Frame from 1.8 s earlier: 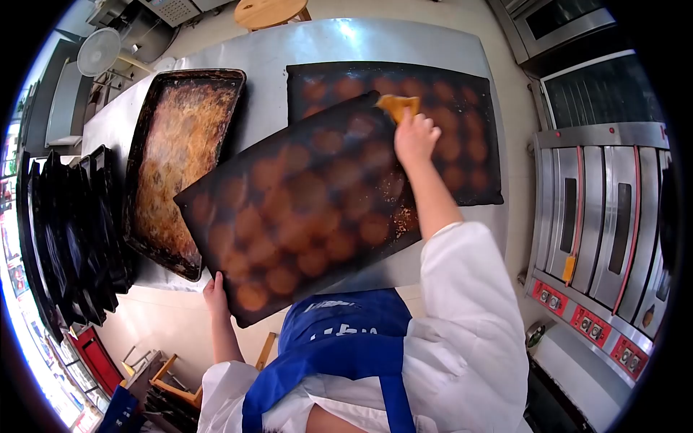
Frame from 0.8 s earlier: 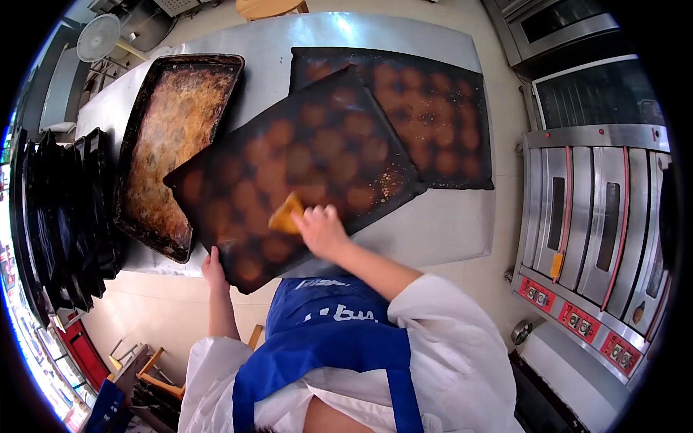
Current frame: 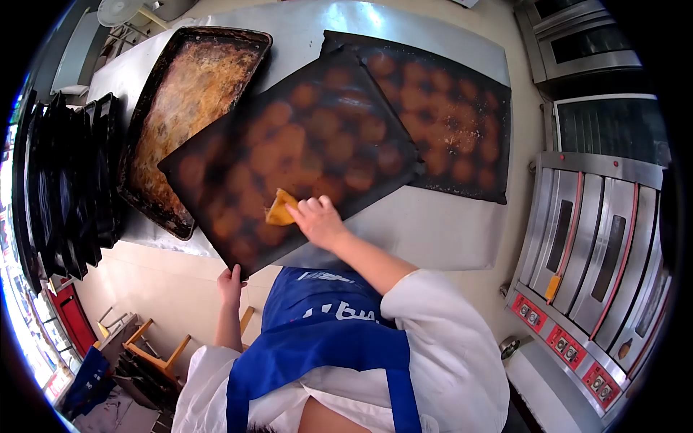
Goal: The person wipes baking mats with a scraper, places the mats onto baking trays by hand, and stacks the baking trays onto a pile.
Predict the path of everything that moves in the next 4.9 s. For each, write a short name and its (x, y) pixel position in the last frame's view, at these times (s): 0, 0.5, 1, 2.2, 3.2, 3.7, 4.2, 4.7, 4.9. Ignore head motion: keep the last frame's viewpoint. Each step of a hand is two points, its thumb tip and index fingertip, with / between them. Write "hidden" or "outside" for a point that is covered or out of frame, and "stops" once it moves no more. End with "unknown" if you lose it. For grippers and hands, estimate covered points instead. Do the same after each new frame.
black baking mat with brown spots: (292, 157) (295, 155) (305, 171) (286, 198) (308, 184) (298, 210) (252, 310) (105, 236) (76, 205)
yellow-orange scraper: (283, 208) (312, 146) (357, 63) (364, 66) (409, 172) (465, 136) stops
left hand: (236, 263)/(241, 268) (248, 256)/(252, 266) (268, 267)/(273, 276) (244, 259)/(252, 264) (232, 279)/(239, 283) (250, 291)/(257, 294) (203, 331)/(212, 325) (101, 317)/(107, 301) (93, 311)/(97, 300)
right hand: (307, 207)/(301, 197) (324, 168)/(322, 155) (345, 82)/(348, 76) (350, 91)/(357, 84) (428, 192)/(423, 177) (423, 194)/(434, 191) (428, 65)/(384, 58) unknown

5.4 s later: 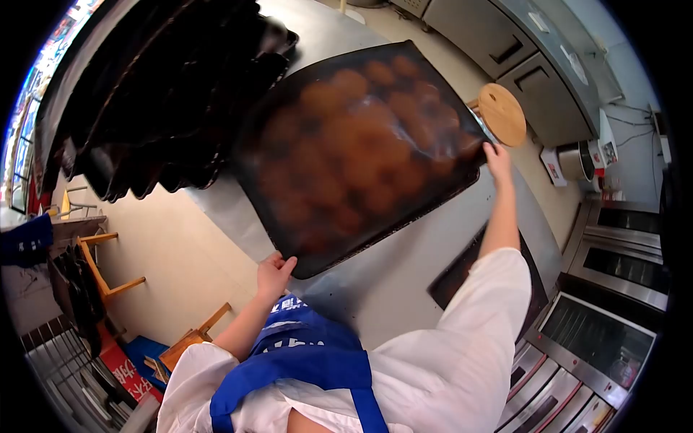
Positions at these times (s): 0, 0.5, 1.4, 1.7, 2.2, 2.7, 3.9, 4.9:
black baking mat with brown spots: (357, 152) (354, 172) (338, 185) (346, 182) (343, 185) (348, 189) (99, 26) hidden
baking tray with golden-brown stains: (363, 168) (355, 177) (343, 186) (345, 185) (345, 185) (348, 192) (100, 37) hidden
left hand: (294, 259)/(288, 257) (288, 264)/(287, 244) (270, 264)/(270, 259) (273, 269)/(263, 223) (273, 268)/(260, 218) (267, 269)/(253, 260) unknown
right hand: (485, 144)/(486, 147) (466, 183)/(475, 182) (298, 172)/(299, 156) (258, 175)/(253, 152) (400, 121)/(413, 108) (455, 212)/(470, 199) (393, 86)/(355, 45) (46, 258)/(42, 253)

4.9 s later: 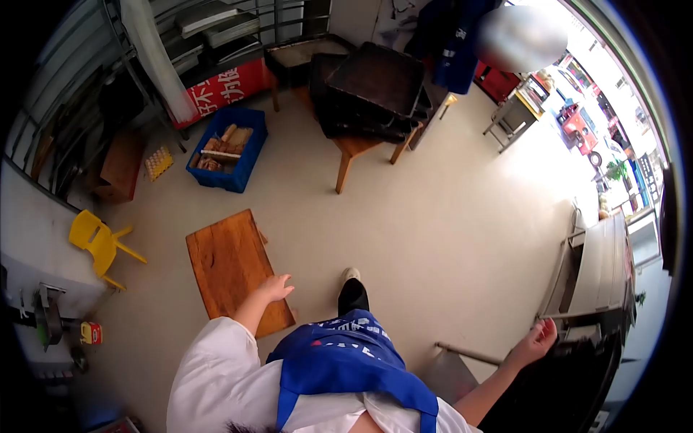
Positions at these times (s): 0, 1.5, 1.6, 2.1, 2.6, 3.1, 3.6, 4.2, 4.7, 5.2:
baking tray with whitish center and black burn marks: hidden hidden hidden hidden hidden hidden (321, 60) (315, 59) (316, 42) (321, 28)
bunch of nested grey baking trays: (306, 56) (309, 24) (312, 23) outside (332, 6) (329, 20) (327, 24) (321, 23) (316, 17) (307, 4)
left hand: (291, 289)/(287, 278) (292, 70)/(288, 70) (291, 70)/(288, 70) (286, 40)/(284, 39) (294, 37)/(299, 38) (301, 46)/(304, 50) (304, 44)/(306, 47) (299, 31)/(301, 34) (291, 25)/(295, 24) (293, 1)/(301, 1)
right hand: (541, 323)/(548, 318) (284, 61)/(284, 63) (284, 66)/(285, 68) (292, 70)/(292, 75) (293, 45)/(290, 50) (291, 72)/(289, 76) (293, 67)/(290, 73) (289, 73)/(289, 76) (291, 53)/(305, 58) (319, 35)/(327, 38)

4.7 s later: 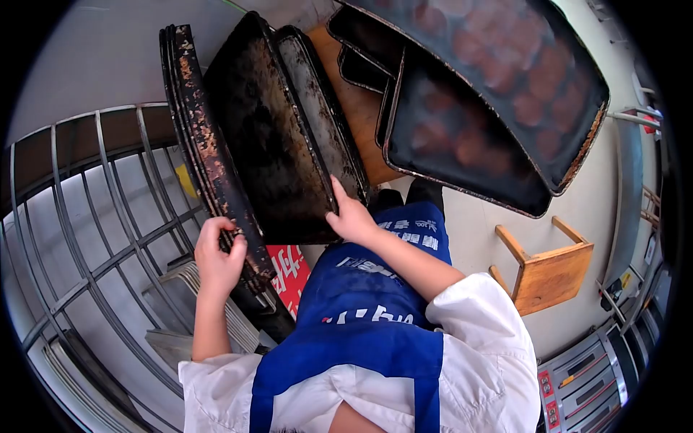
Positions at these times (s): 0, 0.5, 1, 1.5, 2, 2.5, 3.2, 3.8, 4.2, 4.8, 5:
baking tray with whitish center and black burn marks: (269, 135) (266, 118) (409, 66) (450, 62) (463, 44) (474, 69) (425, 21) (441, 46) (479, 61) stops
bunch of nested grey baking trays: (211, 162) (156, 188) (181, 180) (232, 160) (231, 174) (172, 211) hidden hidden hidden hidden hidden
left hand: (237, 239)/(228, 228) (132, 254)/(121, 226) (254, 219)/(246, 197) (295, 181)/(290, 167) (278, 169)/(286, 169) (308, 131)/(320, 122) (267, 112)/(298, 105) (267, 94)/(295, 97) (434, 207)/(453, 225) (444, 222)/(458, 228) (535, 258)/(534, 256)
right hand: (327, 215)/(337, 173) (322, 146)/(318, 108) (586, 271)/(584, 197) (500, 292)/(521, 251) (502, 292)/(532, 247) (501, 296)/(528, 256) (476, 327)/(517, 270) (479, 338)/(500, 307) (509, 221)/(511, 209) unknown

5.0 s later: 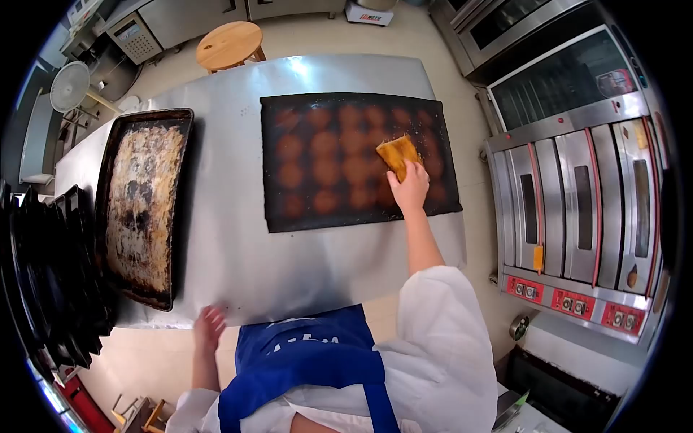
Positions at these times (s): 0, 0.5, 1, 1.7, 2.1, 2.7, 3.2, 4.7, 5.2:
black baking mat with brown spots and crumbs: (360, 158) (348, 161) (328, 174) (324, 179) (317, 190) (316, 199) (317, 199) (290, 204) (294, 200)
yellow-orange scraper: (398, 155) (375, 150) (266, 224) (253, 161) (233, 233) (232, 178) (234, 254) (255, 191) (262, 251)
left hand: (198, 306)/(208, 304) (272, 233)/(276, 241) (267, 265)/(275, 269) (266, 268)/(274, 275) (256, 276)/(265, 285) (254, 284)/(264, 292) (254, 281)/(264, 291) (237, 293)/(247, 298) (232, 287)/(240, 296)
right hand: (393, 175)/(404, 163) (385, 165)/(383, 154) (280, 233)/(272, 225) (266, 177)/(258, 171) (250, 230)/(239, 227) (246, 189)/(238, 183) (255, 258)/(243, 252) (272, 213)/(260, 203) (287, 262)/(274, 253)

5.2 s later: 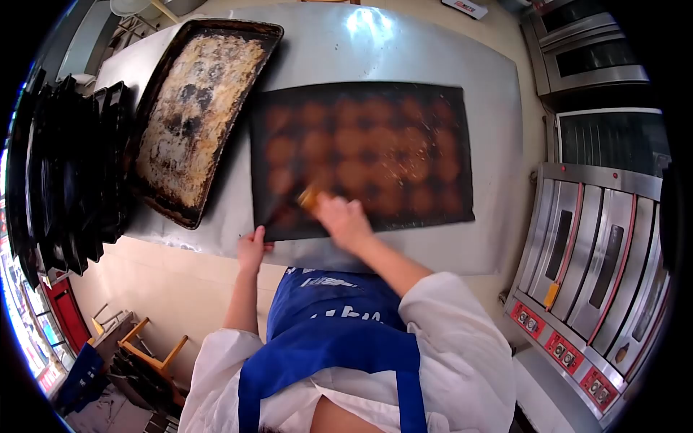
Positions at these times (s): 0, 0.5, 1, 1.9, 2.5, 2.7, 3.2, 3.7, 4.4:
black baking mat with brown spots and crumbs: (363, 155) (363, 151) (357, 157) (352, 159) (343, 181) (340, 187) (338, 185) (336, 188) (343, 186)
yellow-orange scraper: (310, 198) (322, 183) (473, 154) (318, 168) (374, 110) (304, 160) (255, 152) (398, 85) (456, 94)
left hand: (263, 227)/(269, 241) (266, 230)/(270, 245) (262, 230)/(266, 242) (266, 246)/(270, 260) (263, 263)/(268, 274) (258, 267)/(264, 277) (253, 225)/(240, 216) (263, 200)/(243, 178) (256, 193)/(236, 171)
right hand: (333, 220)/(322, 205) (340, 201)/(340, 192) (460, 172)/(461, 158) (343, 180)/(339, 171) (387, 131)/(380, 119) (332, 166)/(323, 161) (277, 169)/(268, 158) (390, 104)/(387, 91) (445, 108)/(445, 94)

